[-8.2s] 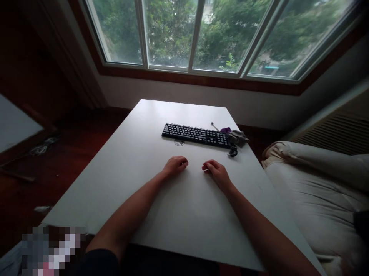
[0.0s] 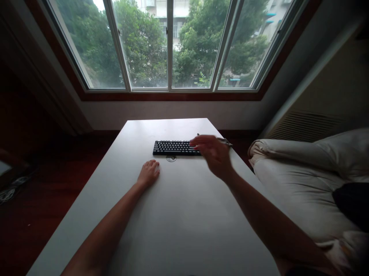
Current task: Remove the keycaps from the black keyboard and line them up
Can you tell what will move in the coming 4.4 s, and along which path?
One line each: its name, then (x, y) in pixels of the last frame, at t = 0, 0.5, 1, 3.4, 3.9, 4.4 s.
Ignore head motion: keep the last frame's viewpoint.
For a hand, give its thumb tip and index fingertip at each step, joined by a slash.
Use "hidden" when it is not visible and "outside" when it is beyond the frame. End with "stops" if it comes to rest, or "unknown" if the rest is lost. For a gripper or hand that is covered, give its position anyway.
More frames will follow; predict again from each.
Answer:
right hand: (194, 151)/(189, 145) (188, 175)/(185, 169) (188, 175)/(185, 169) unknown

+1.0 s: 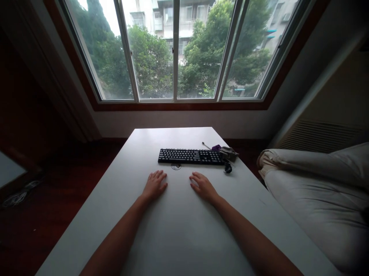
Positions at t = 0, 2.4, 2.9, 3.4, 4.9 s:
left hand: (166, 183)/(167, 175) (165, 178)/(166, 172) (165, 178)/(166, 172) (165, 179)/(166, 172) (164, 162)/(161, 155)

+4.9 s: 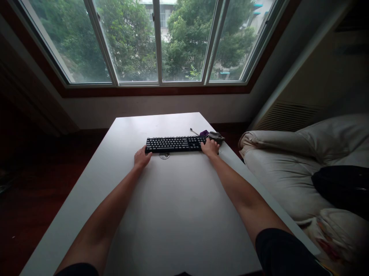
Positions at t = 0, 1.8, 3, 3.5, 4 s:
black wired keyboard: (176, 144) (151, 145) (150, 171) stops
purple and gray tool bundle: (213, 136) (201, 136) (193, 137) (155, 148) (114, 147)
left hand: (151, 152)/(147, 146) (149, 152)/(147, 148) (146, 166)/(143, 171) (157, 144)/(156, 140) (118, 144)/(113, 142)
right hand: (203, 142)/(207, 140) (201, 138)/(204, 137) (190, 140)/(191, 136) (155, 155)/(155, 148) (188, 148)/(189, 144)

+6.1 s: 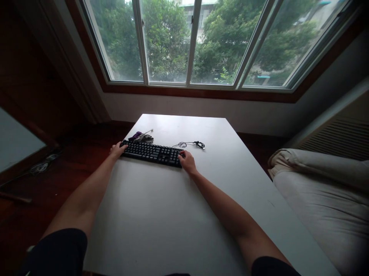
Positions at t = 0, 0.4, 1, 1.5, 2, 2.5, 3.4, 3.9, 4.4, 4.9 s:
left hand: (127, 145)/(122, 143) (129, 146)/(124, 142) (130, 154)/(131, 154) (141, 157)/(141, 159) (160, 164)/(160, 161) (162, 168)/(163, 164) (173, 179)/(171, 165) (173, 181)/(174, 166) unknown
right hand: (180, 155)/(180, 154) (181, 150)/(182, 147) (184, 141)/(187, 140) (168, 144)/(166, 143) (193, 171)/(190, 168) (193, 177)/(190, 171) (194, 178)/(191, 171) (192, 181)/(191, 171) unknown

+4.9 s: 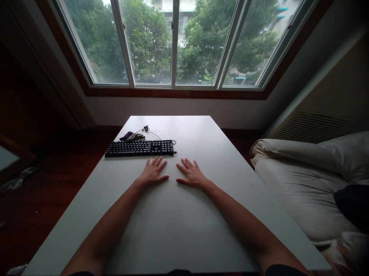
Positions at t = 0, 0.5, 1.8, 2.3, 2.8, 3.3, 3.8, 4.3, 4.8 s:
black wired keyboard: (140, 148) (140, 148) (142, 147) (163, 152) (169, 144) (162, 139) (160, 142) (161, 123) (156, 136)
right hand: (177, 180)/(177, 163) (176, 179)/(176, 163) (170, 143)/(171, 141) (196, 142)/(193, 147) (218, 143)/(207, 145) (210, 137)/(203, 135) (202, 143)/(199, 143) (203, 140)/(201, 139) (197, 140)/(199, 138)

